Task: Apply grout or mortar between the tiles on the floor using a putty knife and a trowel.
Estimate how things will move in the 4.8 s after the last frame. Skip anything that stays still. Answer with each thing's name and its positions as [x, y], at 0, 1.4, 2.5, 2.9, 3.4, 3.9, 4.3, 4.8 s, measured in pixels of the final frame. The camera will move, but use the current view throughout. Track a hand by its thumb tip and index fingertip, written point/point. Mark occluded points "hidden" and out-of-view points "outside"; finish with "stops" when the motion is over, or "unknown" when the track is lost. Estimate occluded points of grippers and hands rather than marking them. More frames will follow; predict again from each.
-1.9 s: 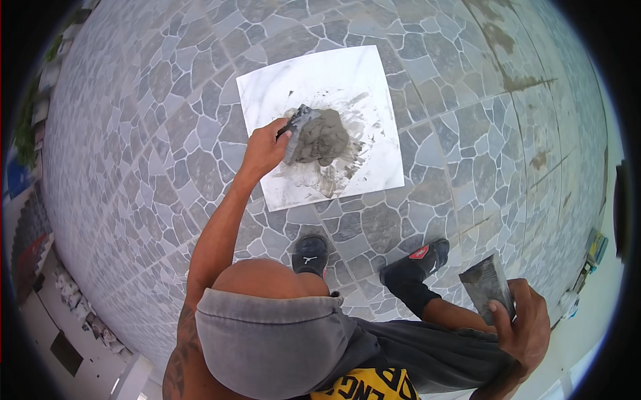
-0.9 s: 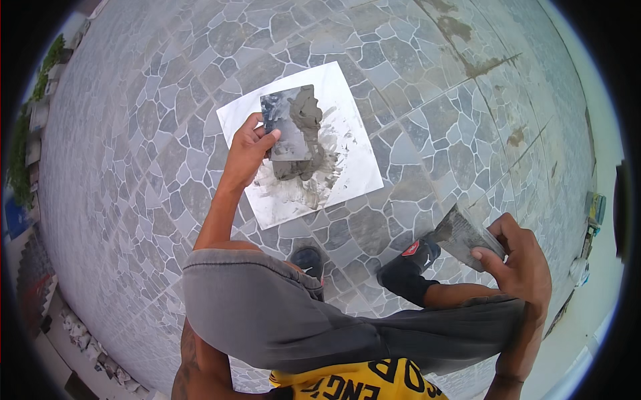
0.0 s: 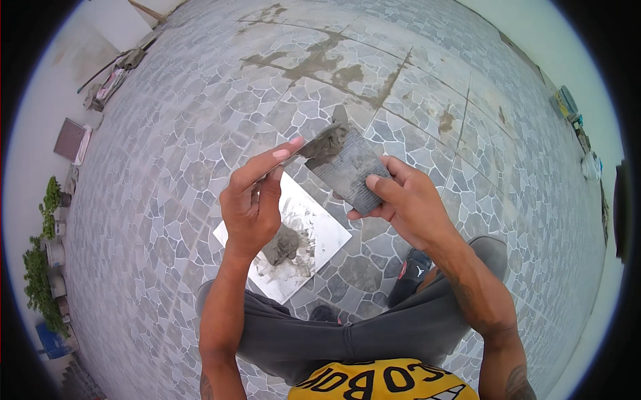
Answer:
wide metal putty knife: [311, 143] [401, 134] [398, 131] [374, 160] [339, 160] [337, 159] [331, 155] [336, 149]
dark rubber grout spreader: [351, 168] [430, 144] [457, 143] [447, 137] [373, 154] [378, 159] [373, 159] [383, 159]
left hand: [274, 171]/[269, 151] [373, 145]/[396, 122] [364, 147]/[382, 130] [360, 146]/[366, 137] [324, 146]/[336, 140] [322, 148]/[329, 136] [318, 146]/[323, 131] [322, 141]/[327, 124]
right hand: [371, 178]/[358, 168] [448, 150]/[431, 139] [482, 159]/[460, 140] [460, 161]/[457, 138] [394, 184]/[382, 139] [398, 192]/[382, 149] [395, 190]/[380, 147] [399, 190]/[391, 149]

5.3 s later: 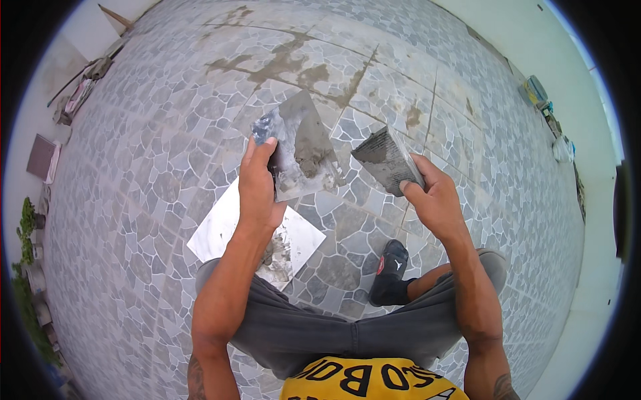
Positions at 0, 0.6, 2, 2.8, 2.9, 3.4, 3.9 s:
wide metal putty knife: [295, 146] [303, 170] [403, 186] [427, 201] [431, 203] [452, 196] [460, 200]
dark rubber grout spreader: [390, 161] [373, 189] [525, 251] [513, 259] [515, 246] [494, 211] [490, 210]
left hand: [273, 141]/[280, 125] [284, 156]/[294, 143] [394, 175]/[397, 171] [423, 193]/[425, 189] [428, 193]/[430, 187] [453, 186]/[452, 179] [461, 190]/[462, 184]
right hand: [408, 190]/[400, 161] [402, 207]/[385, 181] [534, 261]/[520, 239] [523, 276]/[520, 249] [521, 265]/[521, 239] [494, 226]/[497, 209] [492, 224]/[492, 209]

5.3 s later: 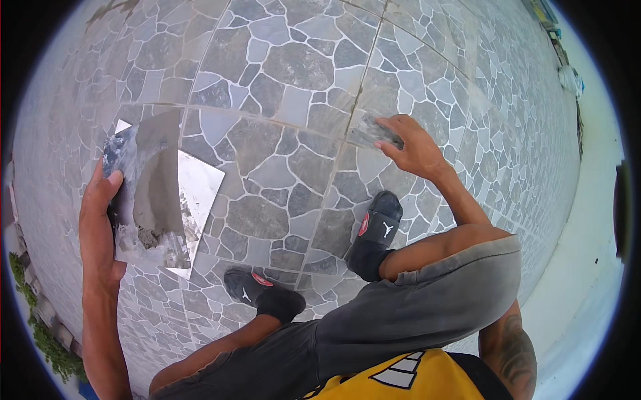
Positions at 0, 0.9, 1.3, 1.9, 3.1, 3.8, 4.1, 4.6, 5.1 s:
wide metal putty knife: [147, 192] [244, 239] [254, 239] [271, 241] [278, 242] [258, 227] [248, 210] [252, 249] [282, 247]
dark rubber grout spreader: [374, 131] [354, 146] [357, 136] [371, 119] [378, 91] [362, 72] [344, 98] [334, 189] [398, 149]
left hand: [111, 172]/[117, 154] [226, 230]/[216, 206] [236, 229]/[227, 207] [251, 227]/[245, 201] [261, 229]/[256, 206] [241, 214]/[240, 193] [230, 194]/[229, 176] [232, 235]/[232, 207] [264, 234]/[266, 206]
right hand: [382, 145]/[380, 123] [362, 162]/[353, 146] [366, 148]/[356, 134] [381, 130]/[371, 113] [387, 103]/[376, 88] [369, 75]/[371, 70] [353, 108]/[353, 101] [344, 188]/[340, 177] [414, 132]/[390, 142]

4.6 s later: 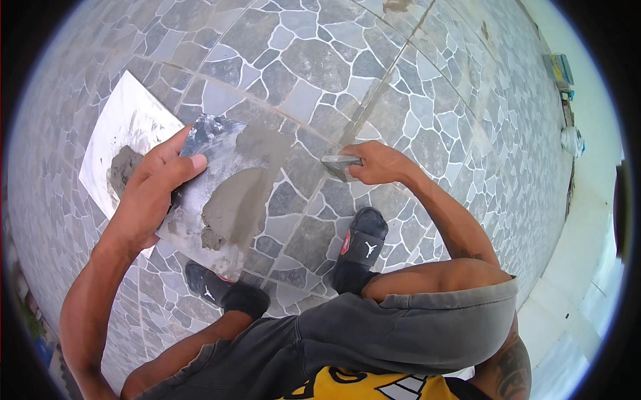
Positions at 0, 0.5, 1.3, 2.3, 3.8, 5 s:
wide metal putty knife: [222, 192] [271, 192] [272, 163] [284, 155] [221, 119] [259, 144]
dark rubber grout spreader: [340, 166] [426, 131] [421, 57] [428, 54] [339, 75] [446, 39]
left hand: [200, 154]/[214, 128] [251, 155]/[262, 130] [253, 128]/[259, 110] [266, 123]/[274, 108] [201, 77]/[216, 68] [243, 116]/[223, 105]
right hand: [353, 166]/[349, 155] [447, 116]/[418, 123] [432, 68]/[423, 52] [438, 66]/[427, 48] [394, 129]/[331, 60] [452, 51]/[447, 33]

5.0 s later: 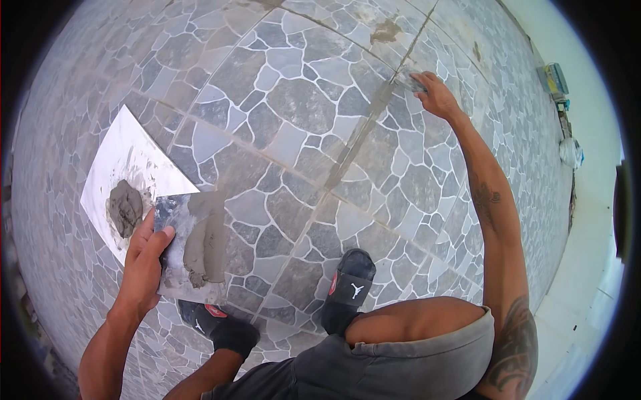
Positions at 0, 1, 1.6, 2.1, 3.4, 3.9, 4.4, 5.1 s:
wide metal putty knife: [189, 245] [224, 194] [216, 204] [270, 198] [547, 41] [512, 54] [488, 63] [489, 51]
dark rubber grout spreader: [411, 81] [414, 62] [421, 73] [441, 95] [526, 112] [514, 110] [516, 83] [511, 63]
left hand: [167, 230]/[164, 205] [209, 171]/[202, 160] [202, 179]/[197, 165] [255, 172]/[247, 157] unknown
right hand: [418, 93]/[412, 72] [426, 69]/[423, 63] [426, 81]/[426, 78] [446, 105]/[446, 99] [526, 123]/[527, 117] [519, 121]/[518, 117] [522, 91]/[516, 86] [521, 82]/[516, 61]

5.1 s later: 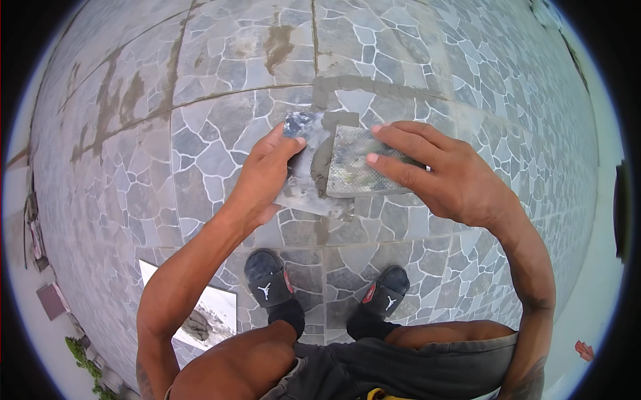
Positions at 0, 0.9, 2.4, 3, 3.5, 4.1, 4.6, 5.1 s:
wide metal putty knife: [317, 163] [325, 144] [354, 131] [362, 142] [362, 154] [378, 174] [370, 172] [372, 178]
dark rubber grout spreader: [373, 162] [442, 86] [455, 84] [473, 95] [482, 111] [481, 111] [474, 119] [461, 115]
left hand: [304, 140]/[319, 126] [313, 126]/[313, 122] [345, 114]/[339, 112] [355, 122]/[344, 121] [359, 136]/[346, 134] [372, 157]/[361, 152] [367, 154]/[353, 149] [369, 158]/[355, 153]
right hand: [419, 177]/[380, 159] [451, 101]/[450, 93] [464, 96]/[462, 91] [473, 100]/[477, 102] [483, 106]/[487, 114] [479, 116]/[480, 112] [471, 123]/[476, 125] [464, 114]/[468, 119]

